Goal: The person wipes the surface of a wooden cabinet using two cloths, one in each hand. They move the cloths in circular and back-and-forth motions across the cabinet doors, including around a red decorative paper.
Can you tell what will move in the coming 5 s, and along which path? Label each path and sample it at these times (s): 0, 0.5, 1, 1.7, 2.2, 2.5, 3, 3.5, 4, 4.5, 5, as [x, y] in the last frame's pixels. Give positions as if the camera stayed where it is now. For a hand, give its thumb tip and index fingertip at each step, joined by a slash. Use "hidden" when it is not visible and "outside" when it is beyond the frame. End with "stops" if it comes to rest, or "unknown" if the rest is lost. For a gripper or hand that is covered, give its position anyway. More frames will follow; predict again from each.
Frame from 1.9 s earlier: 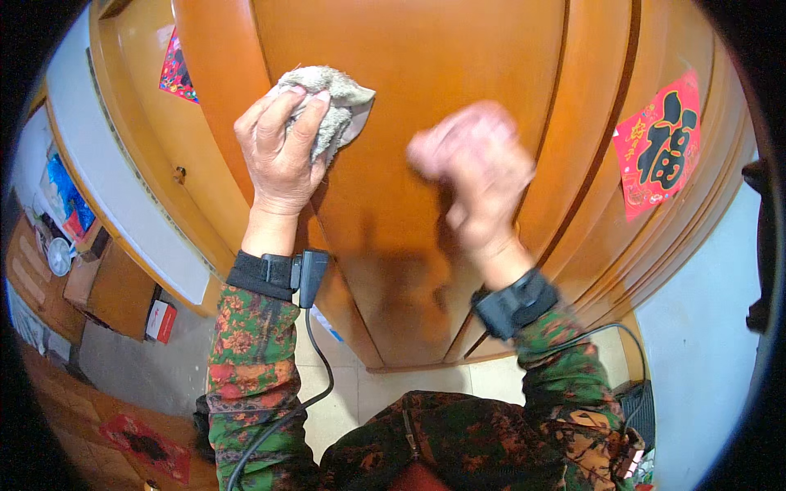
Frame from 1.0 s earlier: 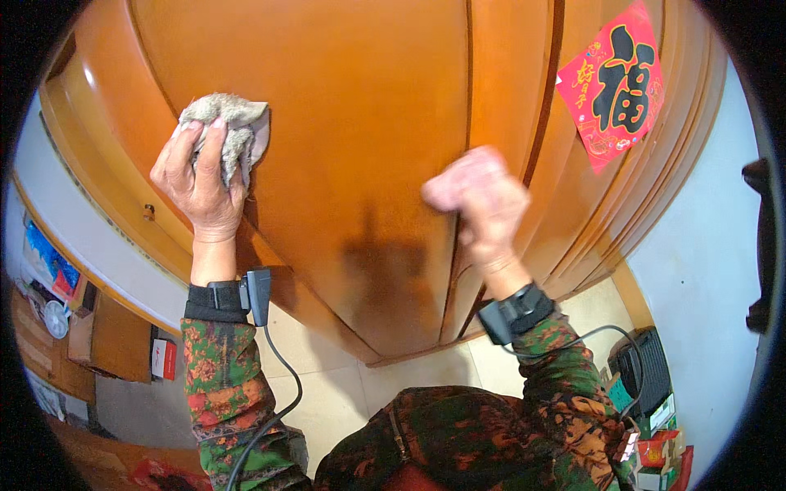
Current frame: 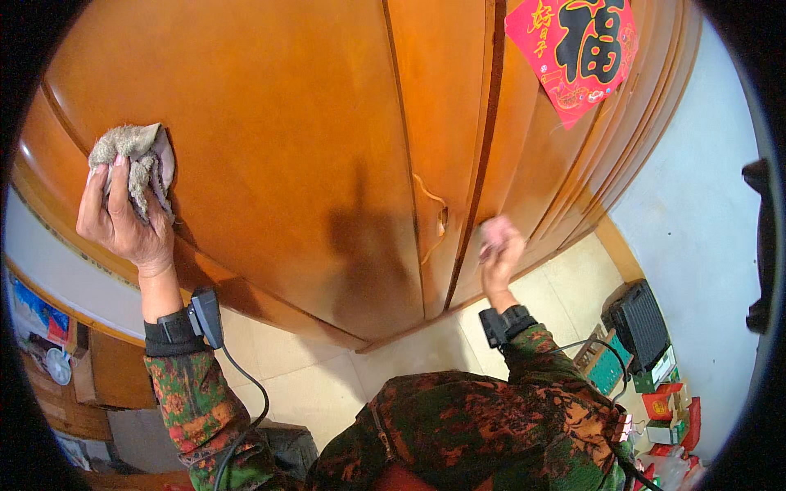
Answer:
gray cloth: [136, 163] [134, 165] [134, 166] [137, 165] [141, 162] [143, 161] [147, 161] [155, 153] stops
pink cloth: [495, 234] [485, 175] [450, 174] [521, 88] [489, 23] [296, 182] [298, 87] [263, 119] outside outside [359, 53]
left hand: [139, 171]/[123, 152] [139, 172]/[121, 156] [138, 175]/[122, 156] [144, 174]/[130, 156] [147, 176]/[134, 157] [151, 169]/[134, 152] [155, 170]/[140, 152] [167, 168]/[149, 148] [172, 164]/[152, 147] stops
right hand: [495, 235]/[497, 228] [484, 193]/[495, 175] [455, 187]/[452, 185] [505, 105]/[524, 80] [477, 55]/[499, 11] [301, 209]/[273, 192] [307, 148]/[271, 132] [279, 165]/[266, 143] [169, 13]/[158, 4] outside [368, 105]/[340, 84]

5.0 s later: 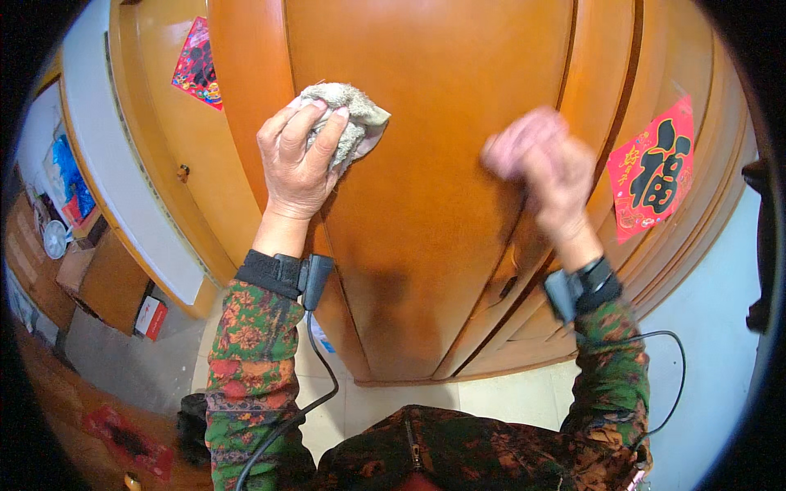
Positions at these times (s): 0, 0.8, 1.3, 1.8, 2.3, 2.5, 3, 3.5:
gray cloth: [344, 122] [384, 23] [423, 93] [388, 116] [335, 207] [248, 49] [321, 281] [348, 167]
pink cloth: [523, 142] [533, 108] [533, 109] [537, 110] [538, 111] [541, 112] [542, 112] [543, 101]
left hand: [342, 138]/[349, 114] [366, 31]/[377, 1] [411, 107]/[423, 86] [371, 132]/[388, 122] [319, 213]/[335, 208] [238, 69]/[238, 35] [324, 294]/[327, 282] [335, 195]/[349, 169]
right hand: [512, 180]/[505, 158] [536, 136]/[531, 114] [537, 136]/[532, 112] [537, 132]/[536, 113] [538, 131]/[539, 113] [541, 130]/[540, 110] [543, 126]/[542, 107] [549, 116]/[550, 100]

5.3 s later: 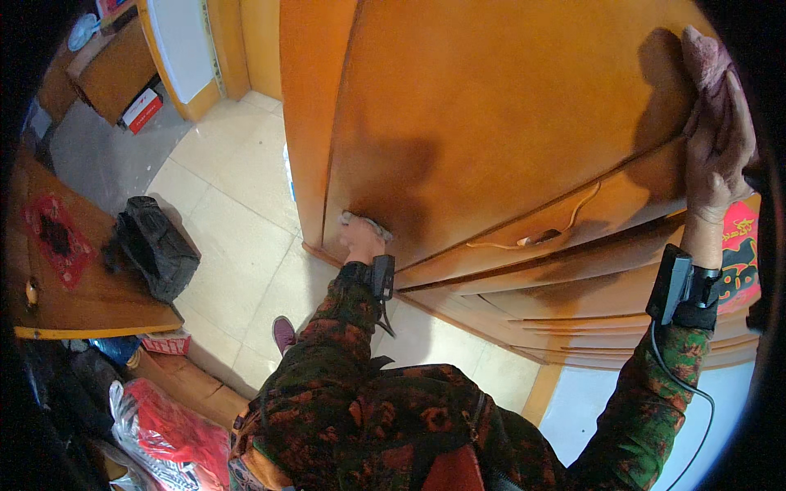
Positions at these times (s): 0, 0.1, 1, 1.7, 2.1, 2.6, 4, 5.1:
gray cloth: [368, 226] [358, 214] [371, 145] outside outside outside outside outside
pink cloth: hidden [707, 67] [701, 74] [426, 224] [569, 162] [502, 230] [477, 120] [554, 195]
left hand: [363, 213]/[362, 199] [346, 201]/[344, 189] [376, 162]/[363, 135] [418, 9]/outside [426, 13]/outside [429, 7]/outside [434, 25]/[464, 6] [438, 28]/[467, 24]

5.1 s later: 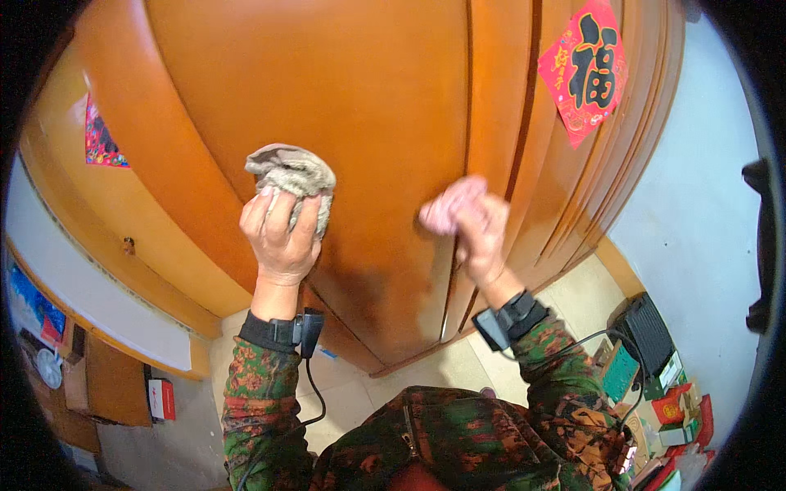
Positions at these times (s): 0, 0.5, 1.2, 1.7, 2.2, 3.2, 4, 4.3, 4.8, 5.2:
gray cloth: [293, 180] [290, 179] [279, 113] [273, 143] [260, 152] [250, 159] [264, 152] [267, 146] [269, 145] [274, 144]
pink cloth: [452, 205] [459, 178] [506, 103] [520, 184] [539, 227] [595, 127] [535, 143] [535, 175] [509, 215] [500, 204]
left hand: [308, 209]/[319, 197] [306, 215]/[316, 194] [308, 160]/[304, 138] [289, 160]/[289, 140] [267, 162]/[264, 145] [256, 169]/[253, 153] [272, 166]/[268, 149] [286, 162]/[280, 146] [290, 163]/[285, 144] [293, 164]/[296, 148]
right hand: [462, 215]/[455, 213] [457, 205]/[450, 184] [498, 127]/[512, 103] [524, 205]/[524, 184] [543, 227]/[547, 217] [592, 140]/[608, 120] [535, 166]/[536, 143] [535, 189]/[531, 177] [509, 230]/[501, 216] outside

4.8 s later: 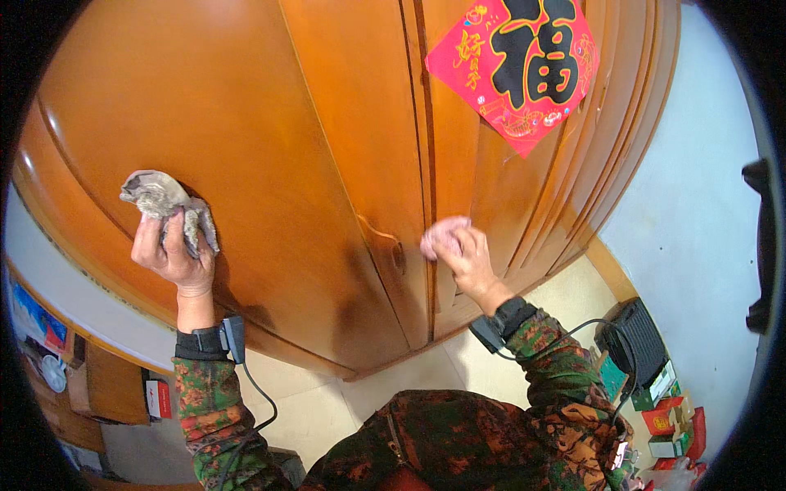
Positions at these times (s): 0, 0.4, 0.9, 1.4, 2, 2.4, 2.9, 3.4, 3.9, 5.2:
gray cloth: [168, 206] [174, 202] [171, 200] [175, 195] [176, 195] [179, 192] [295, 283] [120, 152] [270, 318] [202, 186]
pink cloth: [445, 237] [433, 225] [418, 211] [412, 184] [388, 290] [267, 100] [345, 285] [360, 290] [372, 295] [497, 349]
left hand: [191, 216]/[177, 205] [196, 215]/[189, 206] [197, 213]/[185, 202] [200, 215]/[192, 199] [202, 212]/[192, 197] [207, 212]/[199, 197] [301, 303]/[302, 295] [122, 180]/[114, 153] [269, 332]/[271, 326] [212, 204]/[198, 184]
right hand: [447, 253]/[433, 239] outside [419, 232]/[411, 213] [417, 203]/[413, 198] [386, 303]/[370, 295] [282, 97]/[281, 97] [352, 304]/[335, 300] [197, 46]/[217, 59] [376, 322]/[355, 307] [503, 345]/[499, 337]

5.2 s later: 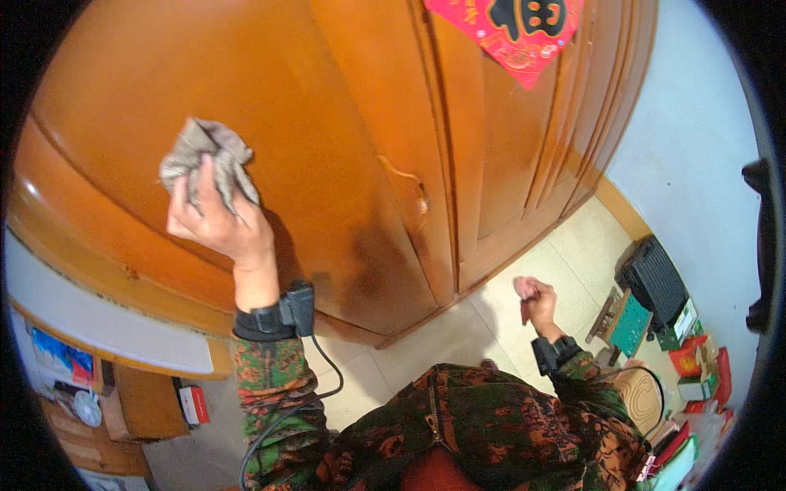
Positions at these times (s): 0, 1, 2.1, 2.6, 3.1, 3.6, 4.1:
gray cloth: [209, 160] [425, 176] outside [484, 133] [457, 109] [465, 133] [455, 94]
pink cloth: [526, 292] [563, 320] [593, 313] [592, 320] [588, 111] [549, 159] [563, 61]
left hand: [222, 176]/[204, 157] [427, 198]/[442, 185] outside [480, 156]/[489, 143] [459, 136]/[468, 120] [462, 156]/[476, 141] [458, 103]/[461, 92]
right hand: [531, 287]/[525, 280] [565, 321]/[565, 312] [595, 318]/[596, 307] [593, 322]/[594, 312] [584, 131]/[595, 108] [543, 154]/[544, 154] [566, 79]/[562, 63]

